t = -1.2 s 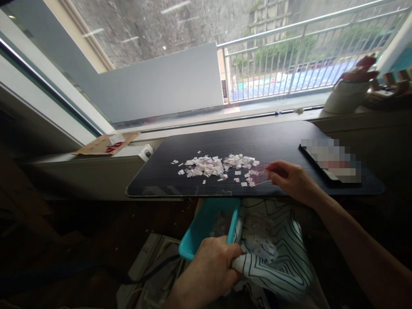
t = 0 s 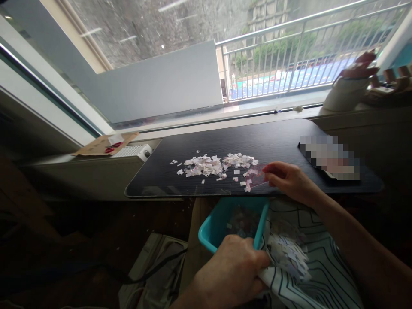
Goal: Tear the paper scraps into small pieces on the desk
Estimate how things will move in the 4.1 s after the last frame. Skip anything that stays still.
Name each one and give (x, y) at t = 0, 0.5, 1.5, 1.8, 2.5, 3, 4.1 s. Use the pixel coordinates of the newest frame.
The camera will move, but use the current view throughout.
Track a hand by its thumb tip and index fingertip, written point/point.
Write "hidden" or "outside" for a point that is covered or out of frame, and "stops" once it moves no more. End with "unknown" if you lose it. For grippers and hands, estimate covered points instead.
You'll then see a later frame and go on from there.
translucent pink protractor: (256, 178) (259, 175) (276, 175) (273, 172) (266, 168) (271, 169) (267, 171)
teal plastic bin: (234, 223) (235, 223) (223, 221) (220, 221) stops
white cloth with black line pattern: (306, 259) (307, 259) (292, 249) (289, 249) (286, 249) (283, 245) (284, 246)
left hand: (264, 283)/(257, 277) (265, 283)/(260, 277) (248, 267)/(248, 265) (245, 266)/(247, 264) stops
right hand: (265, 176)/(263, 173) (268, 173)/(265, 170) (285, 175)/(282, 173) (283, 173)/(281, 171) (272, 169)/(270, 167) (281, 171)/(279, 169) (274, 173)/(271, 170)

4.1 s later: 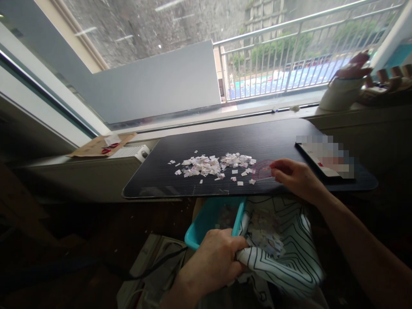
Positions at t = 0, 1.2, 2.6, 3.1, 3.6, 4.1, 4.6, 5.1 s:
translucent pink protractor: (263, 171) (266, 161) (266, 161) (266, 161) (269, 162) (259, 165) (247, 174) (254, 179)
teal plastic bin: (216, 221) (215, 222) (219, 222) (219, 222) (220, 223) (219, 223) (199, 225) (203, 225)
white cloth with black line pattern: (280, 244) (278, 245) (283, 247) (286, 248) (287, 250) (281, 246) (258, 241) (264, 243)
left hand: (241, 264)/(241, 263) (238, 265)/(240, 265) (244, 272)/(247, 265) (245, 272)/(247, 266) (245, 271)/(244, 270) (243, 270)/(243, 269) (223, 263)/(224, 265) (229, 263)/(231, 265)
right hand: (270, 172)/(268, 170) (257, 178)/(252, 177) (249, 171)/(248, 174) (256, 165)/(255, 160) (270, 167)/(272, 155) (266, 175)/(264, 168) (256, 179)/(252, 176) (265, 183)/(262, 179)

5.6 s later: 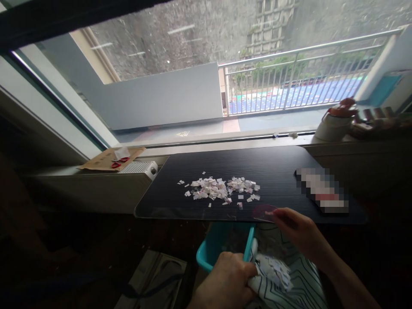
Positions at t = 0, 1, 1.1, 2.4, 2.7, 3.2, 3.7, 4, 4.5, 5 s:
translucent pink protractor: (265, 213) (245, 208) (246, 210) (270, 195) (276, 210) (263, 189) (270, 198) (269, 203) (266, 208) (249, 193)
teal plastic bin: (225, 244) (223, 238) (223, 239) (223, 235) (223, 236) (218, 238) stops
white cloth with black line pattern: (285, 271) (276, 265) (277, 264) (277, 257) (275, 259) (272, 259) (270, 258) (268, 257) stops
left hand: (251, 291)/(254, 284) (248, 268)/(243, 264) (248, 268)/(244, 264) (244, 264)/(243, 264) (243, 265)/(245, 266) (239, 269)/(241, 269) (236, 267)/(240, 268) (235, 268)/(239, 269) stops
right hand: (275, 218)/(272, 215) (255, 210)/(254, 210) (255, 212)/(254, 212) (281, 200)/(279, 199) (286, 213)/(283, 213) (272, 194)/(269, 194) (278, 201)/(274, 200) (279, 206)/(276, 206) (274, 209)/(272, 211) (259, 198)/(256, 197)

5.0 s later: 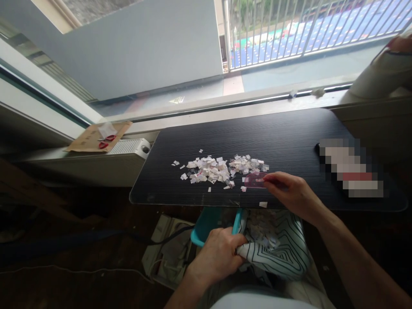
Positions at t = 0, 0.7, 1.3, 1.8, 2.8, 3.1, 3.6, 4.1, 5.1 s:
translucent pink protractor: (256, 179) (258, 180) (271, 179) (267, 185) (277, 195) (269, 183) (260, 184) (260, 190) (270, 205)
white cloth with black line pattern: (272, 243) (273, 244) (276, 244) (275, 243) (275, 243) (274, 243) (264, 240) (264, 241) (270, 245)
left hand: (238, 254)/(239, 255) (239, 256)/(242, 255) (241, 255)/(243, 254) (239, 254)/(241, 254) (240, 253)/(243, 254) (239, 254)/(240, 256) (230, 253)/(233, 253) (231, 252)/(234, 253) (237, 255)/(238, 256)
right hand: (268, 185)/(264, 183) (270, 183)/(266, 182) (279, 183)/(276, 181) (280, 189)/(277, 187) (287, 198)/(285, 198) (280, 188)/(277, 185) (269, 187)/(266, 186) (271, 192)/(269, 192) (279, 206)/(278, 206)

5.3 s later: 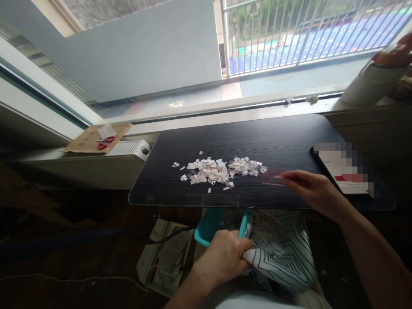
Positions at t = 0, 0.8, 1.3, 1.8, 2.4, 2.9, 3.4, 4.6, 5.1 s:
translucent pink protractor: (273, 177) (265, 174) (254, 181) (268, 183) (265, 185) (258, 184) (253, 188) (256, 192) (254, 198)
teal plastic bin: (222, 225) (233, 224) (235, 226) (232, 225) (247, 225) stops
white cloth with black line pattern: (280, 249) (296, 254) (299, 257) (296, 255) (311, 260) stops
left hand: (245, 259)/(244, 257) (259, 267)/(258, 259) (260, 269)/(258, 261) (257, 266)/(256, 258) (274, 265)/(267, 258) stops
right hand: (284, 183)/(281, 179) (275, 180)/(271, 178) (268, 185)/(263, 184) (279, 187)/(275, 187) (276, 192)/(271, 191) (269, 189)/(264, 188) (264, 189)/(259, 189) (268, 197)/(263, 198) (266, 197)/(260, 198)

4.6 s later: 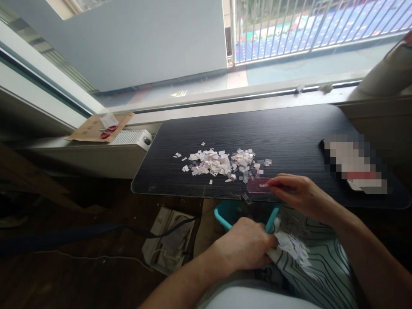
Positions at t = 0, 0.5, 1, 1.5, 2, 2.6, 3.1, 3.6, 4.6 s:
translucent pink protractor: (259, 185) (257, 191) (259, 176) (258, 184) (260, 184) (265, 172) (265, 176) (259, 186) (257, 187)
right hand: (272, 190)/(266, 191) (269, 190)/(263, 191) (272, 182)/(267, 182) (270, 186)/(264, 187) (271, 189)/(266, 189) (277, 177)/(274, 176) (276, 180)/(272, 181) (272, 189)/(267, 190) (269, 189)/(263, 191)

